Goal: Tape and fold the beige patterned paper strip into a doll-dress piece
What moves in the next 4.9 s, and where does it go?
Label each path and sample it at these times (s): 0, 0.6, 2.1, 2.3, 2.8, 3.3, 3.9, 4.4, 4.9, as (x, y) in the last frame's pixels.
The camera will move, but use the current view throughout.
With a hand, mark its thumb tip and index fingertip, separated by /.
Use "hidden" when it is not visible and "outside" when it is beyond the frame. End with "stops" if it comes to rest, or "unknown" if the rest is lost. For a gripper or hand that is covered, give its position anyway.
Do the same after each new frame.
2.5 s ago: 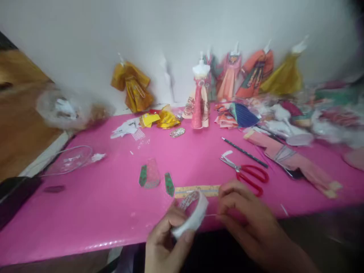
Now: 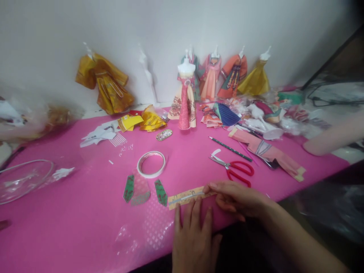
left hand: (221, 231)/(211, 209) (220, 231)/(211, 208) (222, 232)/(212, 207) (221, 231)/(212, 207) (222, 232)/(211, 209) (209, 226)/(206, 205) (212, 226)/(206, 204) (207, 225)/(206, 203) (208, 225)/(206, 203)

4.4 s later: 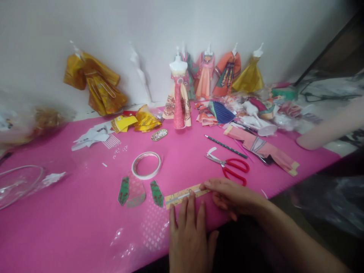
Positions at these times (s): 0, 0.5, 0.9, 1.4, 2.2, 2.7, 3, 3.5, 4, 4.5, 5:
left hand: (204, 224)/(203, 202) (205, 224)/(203, 202) (216, 224)/(204, 202) (214, 225)/(204, 201) (217, 228)/(205, 201) (220, 228)/(206, 202) (219, 226)/(205, 201) (218, 225)/(204, 200) (220, 227)/(204, 201) (220, 226)/(204, 202) (217, 227)/(204, 202)
right hand: (202, 184)/(204, 193) (204, 184)/(204, 192) (211, 196)/(206, 197) (206, 189)/(204, 192) (204, 188)/(203, 192) (203, 188)/(203, 191) (202, 188)/(202, 191) (202, 188)/(202, 191) (205, 187)/(203, 189) (209, 198)/(200, 195) (216, 182)/(217, 184)

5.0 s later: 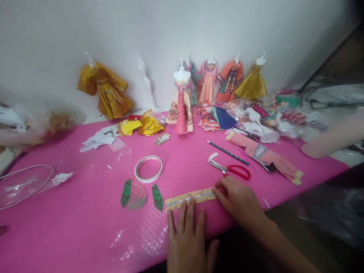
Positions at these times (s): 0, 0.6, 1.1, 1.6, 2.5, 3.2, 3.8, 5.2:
beige patterned paper strip: (191, 198) (188, 201) (203, 206) (206, 210) (212, 213) (214, 220) (217, 225) (209, 225)
thin white piece of tape: (198, 197) hidden hidden (198, 218) (211, 214) (213, 222) (217, 227) (210, 219)
left hand: (217, 235)/(205, 208) (179, 212)/(183, 193) (199, 212)/(191, 219) (199, 199)/(203, 226) (213, 216)/(200, 231) (214, 217)/(217, 236) (217, 213)/(219, 228) (209, 205)/(214, 228)
right hand: (217, 188)/(218, 190) (207, 199)/(210, 205) (217, 192)/(223, 195) (226, 187)/(230, 192) (227, 184)/(227, 191) (221, 200)/(218, 188) (219, 201)/(215, 188) (216, 217)/(215, 222)

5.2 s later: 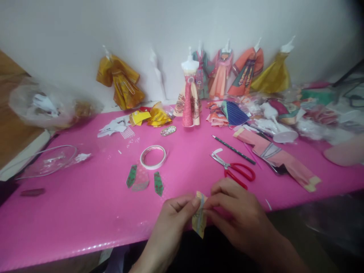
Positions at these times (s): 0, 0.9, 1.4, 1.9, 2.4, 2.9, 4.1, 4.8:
beige patterned paper strip: (200, 213) (191, 199) (205, 214) (207, 215) (208, 215) (207, 218) (198, 212) (200, 211)
thin white piece of tape: (201, 209) (203, 212) (209, 211) (210, 213) (210, 214) (209, 216) (198, 213) (199, 214)
left hand: (202, 196)/(205, 217) (192, 183)/(192, 198) (217, 219)/(223, 211) (220, 223)/(224, 228) (219, 214)/(209, 232) (220, 220)/(214, 236) (205, 221)/(207, 203) (208, 221)/(210, 220)
right hand: (207, 207)/(205, 212) (215, 212)/(217, 220) (219, 210)/(220, 218) (219, 209)/(221, 216) (217, 211)/(220, 218) (214, 209)/(218, 217) (200, 214)/(198, 214) (197, 211)/(203, 214)

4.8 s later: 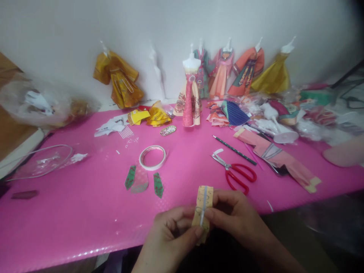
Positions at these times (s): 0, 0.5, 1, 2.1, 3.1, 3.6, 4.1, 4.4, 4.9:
beige patterned paper strip: (202, 214) (203, 213) (204, 213) (203, 216) (197, 220) (200, 219) (198, 205) (195, 201) (185, 193)
thin white piece of tape: (202, 218) (203, 215) (203, 214) (202, 216) (196, 216) (197, 208) (198, 201) (198, 207) (208, 198)
left hand: (211, 226)/(214, 224) (210, 215)/(204, 233) (211, 215)/(206, 236) (202, 207)/(207, 226) (198, 208)/(207, 217) (201, 209)/(204, 237) (204, 202)/(209, 211) (196, 196)/(197, 215) (175, 185)/(177, 189)
right hand: (200, 214)/(205, 217) (203, 210)/(205, 220) (201, 207)/(202, 219) (202, 200)/(203, 206) (209, 201)/(217, 208) (204, 213)/(201, 218) (209, 221)/(205, 229) (210, 219)/(208, 226) (213, 197)/(220, 205)

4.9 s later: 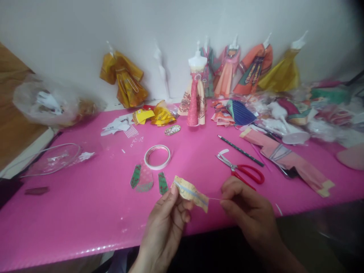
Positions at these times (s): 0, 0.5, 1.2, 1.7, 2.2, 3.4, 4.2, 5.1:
beige patterned paper strip: (191, 193) (181, 189) (181, 191) (182, 191) (182, 191) (187, 196) (199, 201) (202, 197)
thin white piece of tape: (214, 199) (198, 194) (194, 196) (194, 196) (193, 196) (200, 210) (204, 206) (205, 202)
left hand: (181, 185)/(182, 189) (180, 193)/(190, 182) (184, 198)/(194, 189) (187, 200)/(196, 189) (188, 197)/(195, 189) (197, 204)/(198, 197) (206, 203)/(211, 202) (213, 208)/(215, 197)
right hand: (220, 199)/(227, 207) (216, 201)/(204, 216) (213, 205)/(197, 214) (214, 204)/(199, 214) (211, 205)/(196, 213) (214, 196)/(206, 185) (206, 208)/(215, 218) (210, 205)/(219, 217)

